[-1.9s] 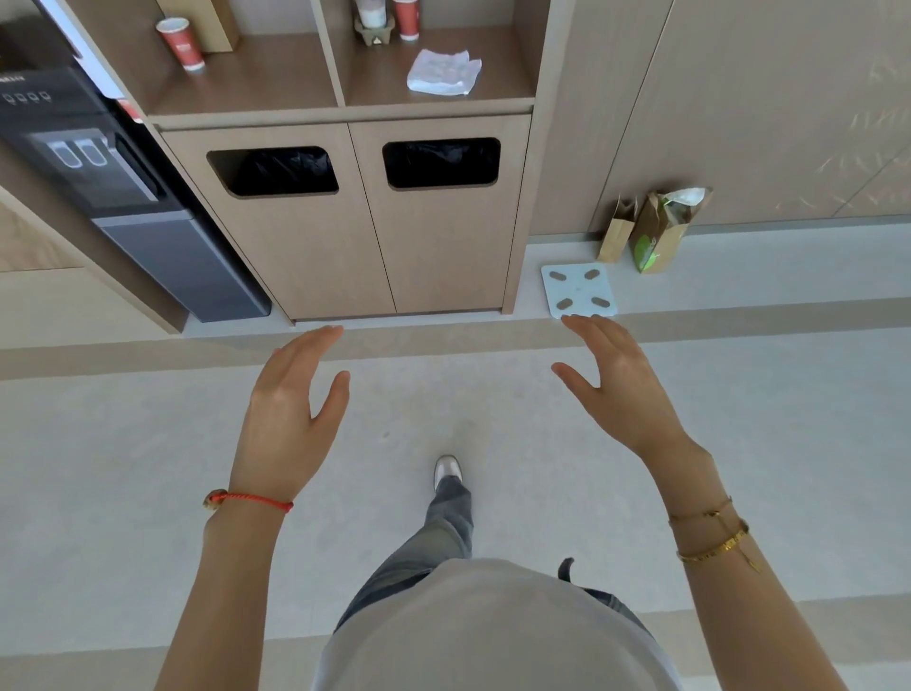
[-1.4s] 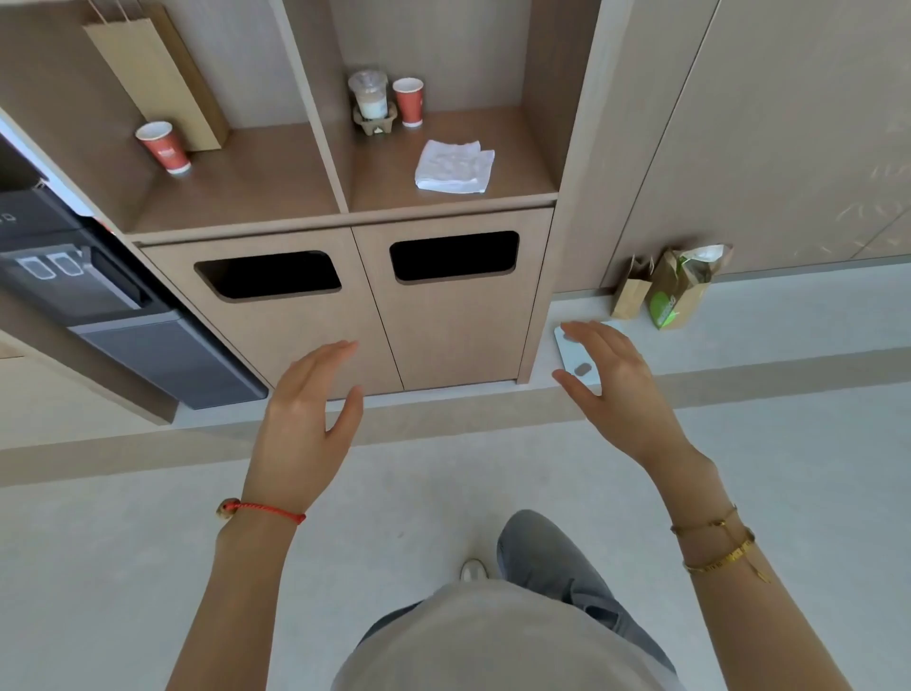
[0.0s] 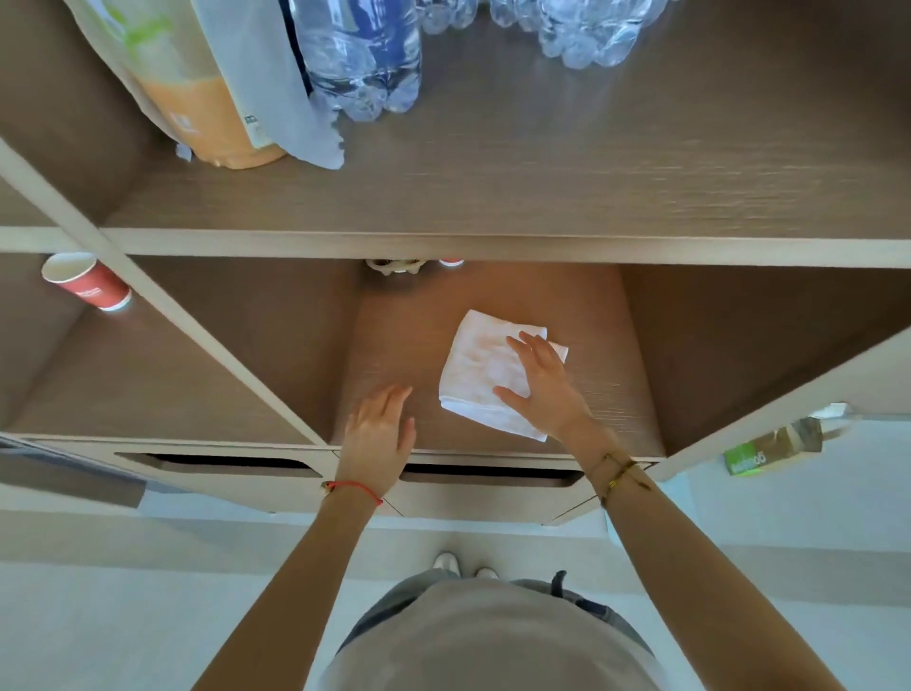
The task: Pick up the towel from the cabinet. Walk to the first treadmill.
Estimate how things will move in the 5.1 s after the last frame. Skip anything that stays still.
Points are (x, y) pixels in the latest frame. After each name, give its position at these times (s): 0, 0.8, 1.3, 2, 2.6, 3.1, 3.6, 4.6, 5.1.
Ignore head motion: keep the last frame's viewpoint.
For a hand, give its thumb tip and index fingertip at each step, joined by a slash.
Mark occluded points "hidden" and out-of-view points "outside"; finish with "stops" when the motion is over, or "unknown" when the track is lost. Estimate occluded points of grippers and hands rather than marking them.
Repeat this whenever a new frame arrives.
white towel: (494, 373) (503, 406) (595, 512) outside hidden hidden hidden hidden hidden
left hand: (405, 420)/(406, 390) (416, 425)/(421, 401) (475, 459)/(492, 438) outside outside unknown
right hand: (496, 386)/(512, 339) (520, 419)/(527, 399) (614, 531)/(631, 513) outside unknown

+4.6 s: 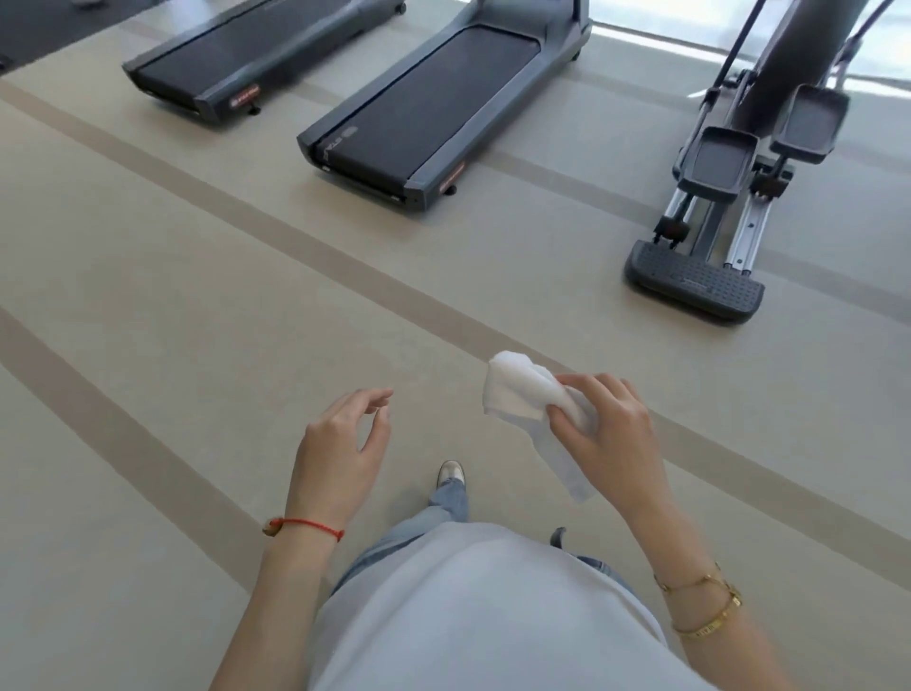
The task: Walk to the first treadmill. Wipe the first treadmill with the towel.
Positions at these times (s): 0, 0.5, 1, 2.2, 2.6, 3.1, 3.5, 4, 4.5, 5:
white towel: (535, 407) (555, 206) (625, 81) outside outside outside outside outside outside outside
left hand: (380, 412)/(392, 398) (445, 185)/(455, 180) (536, 67)/(541, 66) outside outside outside outside outside stops
right hand: (557, 410)/(555, 386) (571, 208)/(576, 196) (639, 79)/(640, 69) outside outside outside outside outside outside outside

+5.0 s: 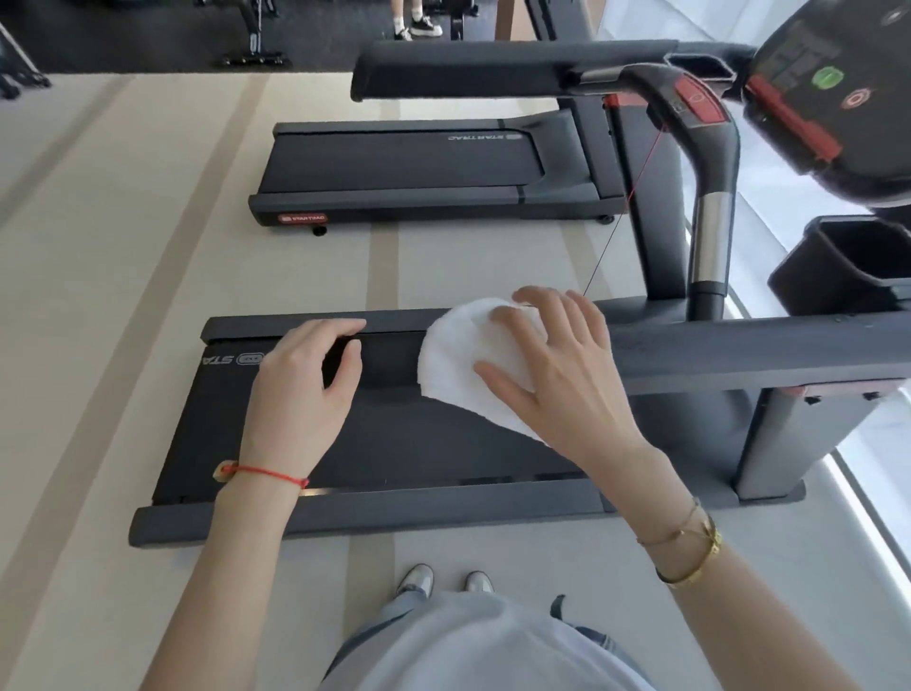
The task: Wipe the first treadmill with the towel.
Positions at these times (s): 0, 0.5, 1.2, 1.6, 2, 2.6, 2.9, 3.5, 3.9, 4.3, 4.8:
white towel: (484, 363) (488, 368) (395, 366) (389, 363) (393, 363) (407, 356) (418, 361) (417, 362) (404, 362) (460, 358) (435, 358)
left hand: (349, 343)/(361, 325) (336, 343)/(347, 328) (314, 358)/(328, 334) (320, 363)/(328, 338) (321, 366)/(327, 341) (320, 370)/(327, 338) (321, 367)/(329, 336) (338, 372)/(329, 336) (343, 361)/(339, 334) (364, 349)/(375, 325) (361, 352)/(376, 332)
right hand: (485, 355)/(501, 316) (476, 329)/(499, 338) (380, 331)/(403, 336) (375, 318)/(418, 347) (380, 307)/(428, 339) (394, 351)/(410, 324) (419, 317)/(435, 334) (401, 313)/(441, 341) (391, 310)/(437, 338) (465, 314)/(489, 346) (420, 341)/(436, 322)

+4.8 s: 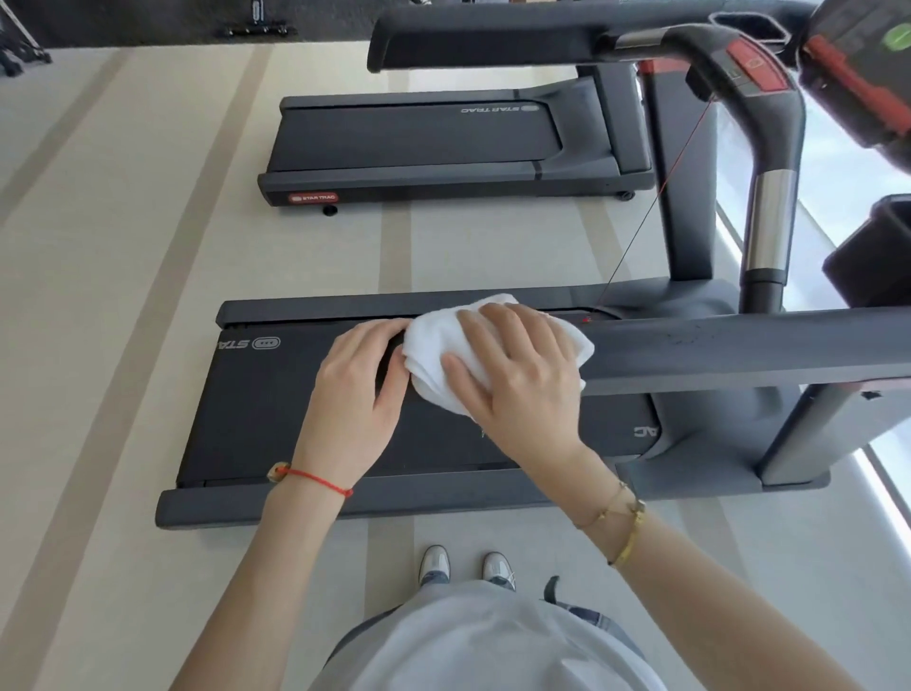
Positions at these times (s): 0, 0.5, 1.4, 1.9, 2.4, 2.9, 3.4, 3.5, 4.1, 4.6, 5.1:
white towel: (477, 356) (488, 357) (642, 354) (633, 353) (627, 353) (632, 355) (637, 351) (668, 350) (687, 348) (672, 348) (680, 352)
left hand: (399, 351)/(413, 329) (415, 344)/(423, 335) (561, 322)/(558, 330) (554, 321)/(551, 328) (543, 320)/(553, 328) stops
right hand: (462, 339)/(477, 318) (495, 321)/(502, 335) (636, 311)/(646, 328) (628, 315)/(624, 325) (627, 332)/(620, 316) (642, 319)/(638, 331) (623, 300)/(660, 327) (664, 302)/(688, 330) (672, 299)/(687, 332) (679, 319)/(649, 320) (668, 344)/(665, 311)

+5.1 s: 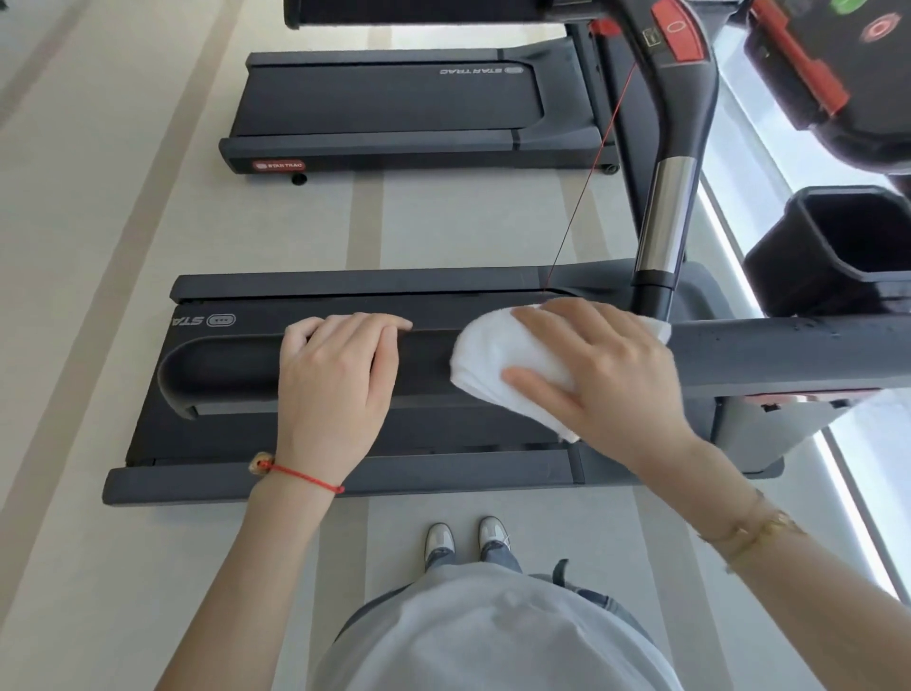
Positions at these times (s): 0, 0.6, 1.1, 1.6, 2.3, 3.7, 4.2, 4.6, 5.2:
white towel: (530, 363) (497, 366) (474, 367) (433, 366) (405, 363) (707, 358) (742, 358) (820, 356) (766, 355)
left hand: (379, 325)/(401, 331) (381, 325)/(403, 331) (378, 325)/(393, 333) (327, 325)/(339, 322) (249, 330)/(279, 330) (583, 331)/(584, 328) (661, 320)/(657, 329) (688, 317)/(680, 329) (681, 317)/(659, 330)
right hand: (511, 356)/(523, 316) (488, 331)/(508, 328) (461, 342)/(473, 323) (403, 346)/(420, 326) (384, 332)/(384, 325) (720, 330)/(712, 312) (752, 328)/(736, 321) (840, 322)/(820, 312) (763, 309)/(771, 330)

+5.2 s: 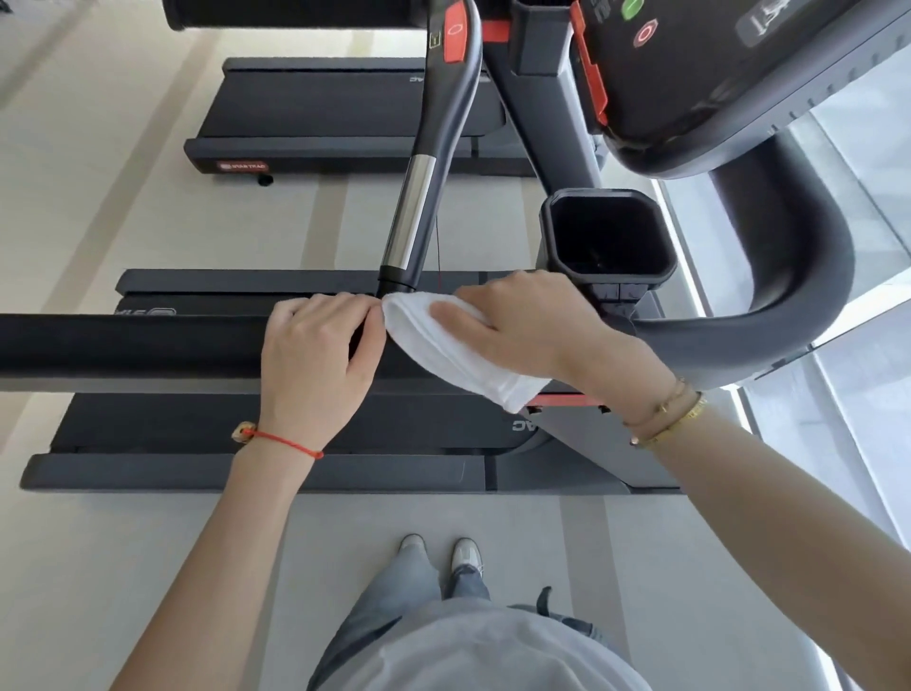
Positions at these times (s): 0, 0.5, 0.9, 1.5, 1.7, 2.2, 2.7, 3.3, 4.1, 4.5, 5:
white towel: (464, 349) (460, 346) (547, 351) (539, 358) (482, 358) (438, 356) (328, 352) (248, 349) (320, 347) (387, 349) (504, 347)
left hand: (367, 306)/(371, 321) (366, 306)/(373, 321) (369, 304)/(388, 316) (370, 302)/(387, 316) (367, 306)/(385, 318) (284, 315)/(297, 319) (171, 304)/(197, 312) (122, 303)/(157, 317) (178, 313)/(206, 314) (277, 312)/(303, 317) (390, 314)/(403, 319)
right hand: (443, 301)/(485, 326) (444, 302)/(482, 327) (540, 344)/(552, 306) (536, 345)/(542, 306) (467, 348)/(483, 303) (419, 344)/(433, 304) (311, 333)/(320, 302) (221, 324)/(249, 300) (312, 316)/(339, 306) (383, 331)/(404, 302) (514, 314)/(520, 309)

